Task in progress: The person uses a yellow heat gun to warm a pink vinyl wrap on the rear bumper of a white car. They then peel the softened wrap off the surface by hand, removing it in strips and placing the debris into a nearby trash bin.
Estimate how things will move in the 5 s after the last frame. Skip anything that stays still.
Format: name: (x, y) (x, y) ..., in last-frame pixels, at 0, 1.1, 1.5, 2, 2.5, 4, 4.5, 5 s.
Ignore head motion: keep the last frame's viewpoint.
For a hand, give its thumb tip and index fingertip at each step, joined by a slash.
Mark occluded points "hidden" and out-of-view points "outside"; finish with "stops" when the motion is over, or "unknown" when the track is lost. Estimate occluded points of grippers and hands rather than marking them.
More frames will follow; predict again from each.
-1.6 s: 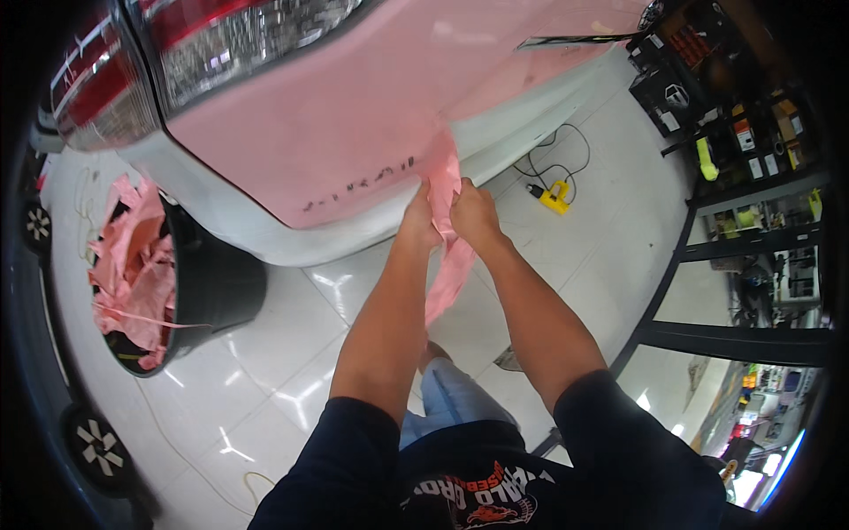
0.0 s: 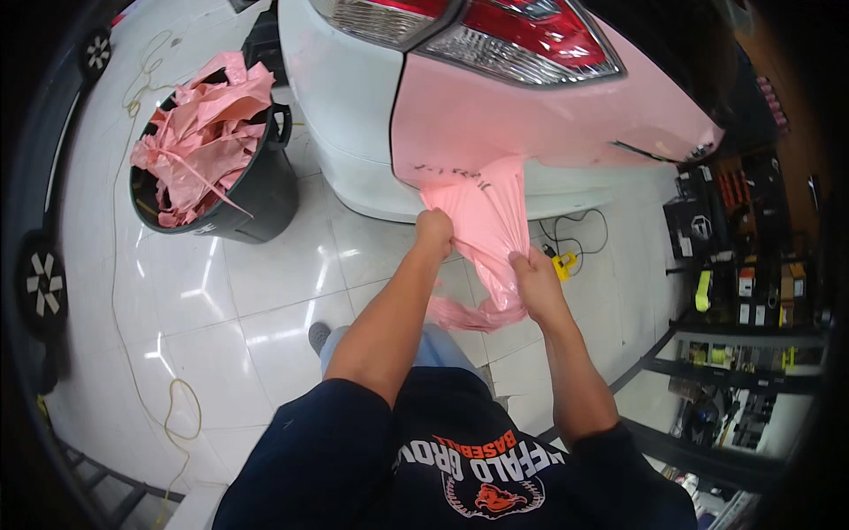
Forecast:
long pink vinyl strip: (488, 245) (465, 240) (468, 218) (485, 233) (496, 224) hidden (176, 82) (251, 137)
left hand: (431, 209)/(438, 213) (419, 208)/(429, 210) (420, 196)/(435, 204) (475, 149)/(491, 162) (478, 159)/(485, 163) (70, 150)/(56, 128) (180, 132)/(174, 106) (230, 190)/(233, 178)
right hand: (509, 251)/(503, 249) (474, 201)/(476, 211) (498, 206)/(484, 210) (501, 220)/(491, 215) (489, 161)/(475, 175) unknown

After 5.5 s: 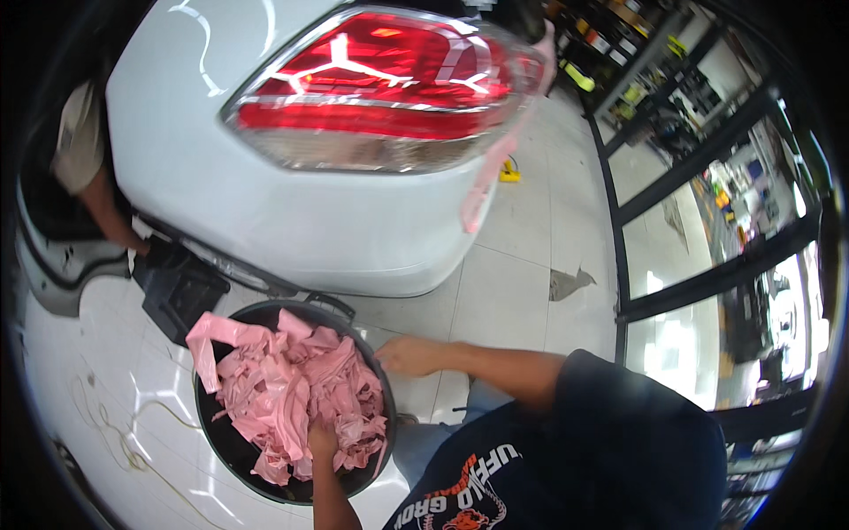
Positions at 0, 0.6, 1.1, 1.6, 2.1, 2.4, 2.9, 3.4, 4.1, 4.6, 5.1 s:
small pink vinyl strip: hidden hidden hidden hidden hidden hidden hidden (461, 169) (468, 180) (474, 192) (505, 194)
left hand: (328, 418)/(319, 411) (428, 325)/(420, 325) (500, 226)/(492, 215) (475, 206)/(473, 195) (483, 191)/(479, 188) (486, 192)/(485, 186) (492, 201)/(493, 198) (476, 205)/(471, 198) (491, 216)/(495, 211) (456, 232)/(466, 240) (501, 194)/(503, 185)
right hand: (390, 365)/(381, 356) (493, 169)/(490, 169) (488, 168)/(491, 174) (493, 185)/(490, 184) (474, 197)/(475, 199) (476, 200)/(479, 204) (484, 219)/(485, 216) (470, 220)/(468, 226) (461, 241)/(464, 232) (472, 210)/(474, 217) (511, 200)/(508, 212)

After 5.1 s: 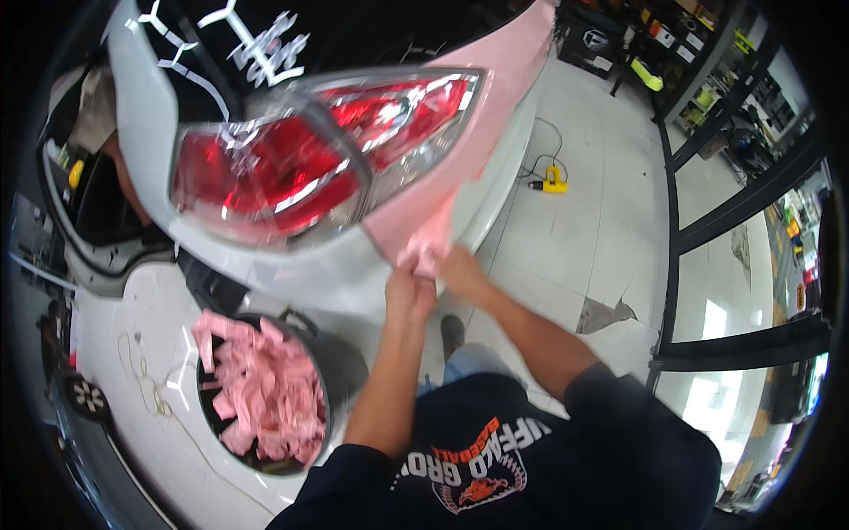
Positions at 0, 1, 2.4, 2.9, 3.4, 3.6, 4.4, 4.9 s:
small pink vinyl strip: (427, 245) (428, 448) hidden hidden hidden hidden hidden hidden
wide pink vinyl piece: hidden (432, 287) (425, 252) (404, 279) (383, 301) (385, 299) (420, 273) (430, 251)
left hand: (417, 247)/(425, 235) (427, 449)/(414, 431) (423, 275)/(430, 274) (415, 290)/(420, 297) (423, 303)/(435, 308) (424, 306)/(438, 313) (398, 250)/(402, 244) (396, 248)/(401, 238)
right hand: (430, 254)/(436, 264) (449, 475)/(448, 462) (441, 265)/(447, 274) (426, 287)/(432, 290) (419, 284)/(424, 294) (405, 259)/(406, 269) (420, 259)/(420, 266) (441, 253)/(429, 266)

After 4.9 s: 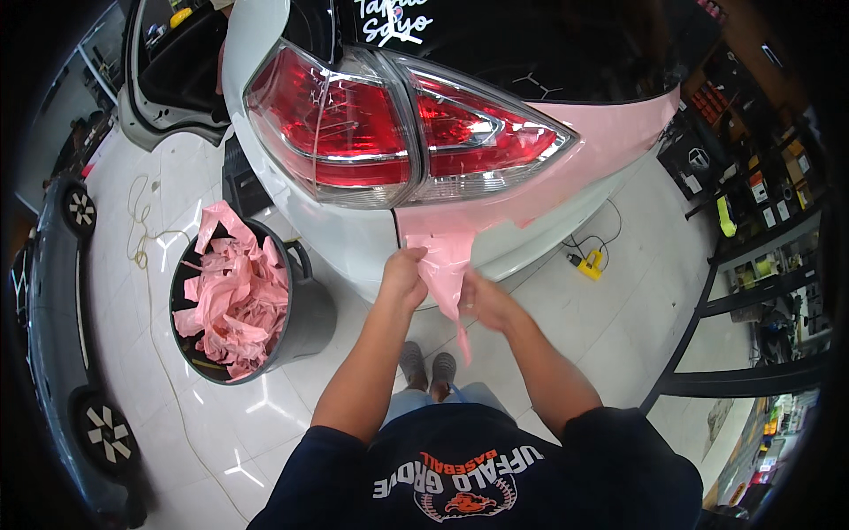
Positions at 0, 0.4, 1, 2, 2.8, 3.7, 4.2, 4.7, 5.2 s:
wide pink vinyl piece: (444, 269) (447, 281) (499, 266) (596, 264) (519, 405) hidden hidden hidden hidden
crumpled pink vinyl piece: hidden hidden hidden hidden (518, 212) (542, 224) (529, 219) (534, 217) (560, 220)
left hand: (423, 246)/(434, 240) (431, 241)/(439, 234) (466, 254)/(476, 256) (474, 247)/(483, 246) (452, 378)/(466, 366) (367, 308)/(368, 307) (500, 230)/(509, 236) (507, 226)/(513, 235) (527, 238)/(530, 246)
right hand: (458, 274)/(442, 278) (465, 228)/(459, 228) (476, 273)/(463, 271) (489, 253)/(480, 252) (459, 369)/(440, 361) (530, 230)/(524, 234) (511, 230)/(503, 236) (515, 219)/(513, 231) (540, 211)/(533, 220)

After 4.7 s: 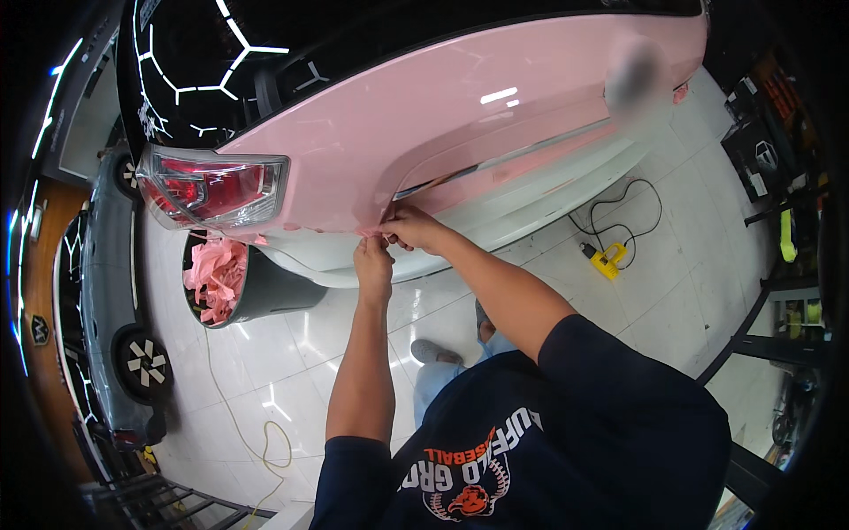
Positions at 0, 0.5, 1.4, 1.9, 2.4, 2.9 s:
left hand: (375, 231)/(389, 239) (374, 250)/(388, 258) (371, 252)/(377, 236) (389, 219)/(398, 213) (386, 235)/(394, 223) (383, 227)/(384, 212)
right hand: (375, 225)/(382, 236) (391, 221)/(390, 229) (400, 225)/(403, 239) (416, 180)/(414, 170) (398, 178)/(398, 167) (404, 192)/(401, 187)

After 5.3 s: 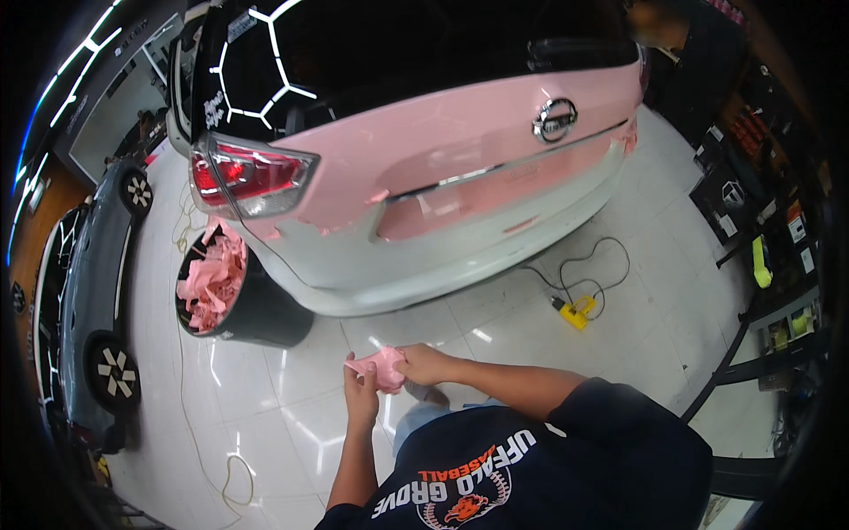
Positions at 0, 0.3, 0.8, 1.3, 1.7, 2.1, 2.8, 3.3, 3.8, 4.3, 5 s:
crumpled pink vinyl piece: (381, 368) (470, 384) (527, 355) (605, 259) (622, 189) (614, 165) (620, 222) (574, 376) (488, 441) (276, 373) hidden
left hand: (369, 365)/(355, 354) (390, 340)/(385, 335) (376, 251)/(373, 249) (436, 248)/(434, 247) (583, 199)/(577, 205) (609, 166)/(603, 169) (595, 215)/(608, 208) (583, 369)/(574, 370) (495, 434)/(482, 439) (280, 371)/(271, 376) (321, 358)/(322, 354)
right hand: (397, 364)/(393, 360) (486, 376)/(476, 363) (544, 353)/(536, 336) (612, 236)/(607, 243) (629, 172)/(623, 173) (617, 148)/(612, 150) (635, 223)/(623, 213) (566, 324)/(554, 328) (493, 326)/(497, 335) (477, 324)/(479, 329) (434, 407)/(435, 409)

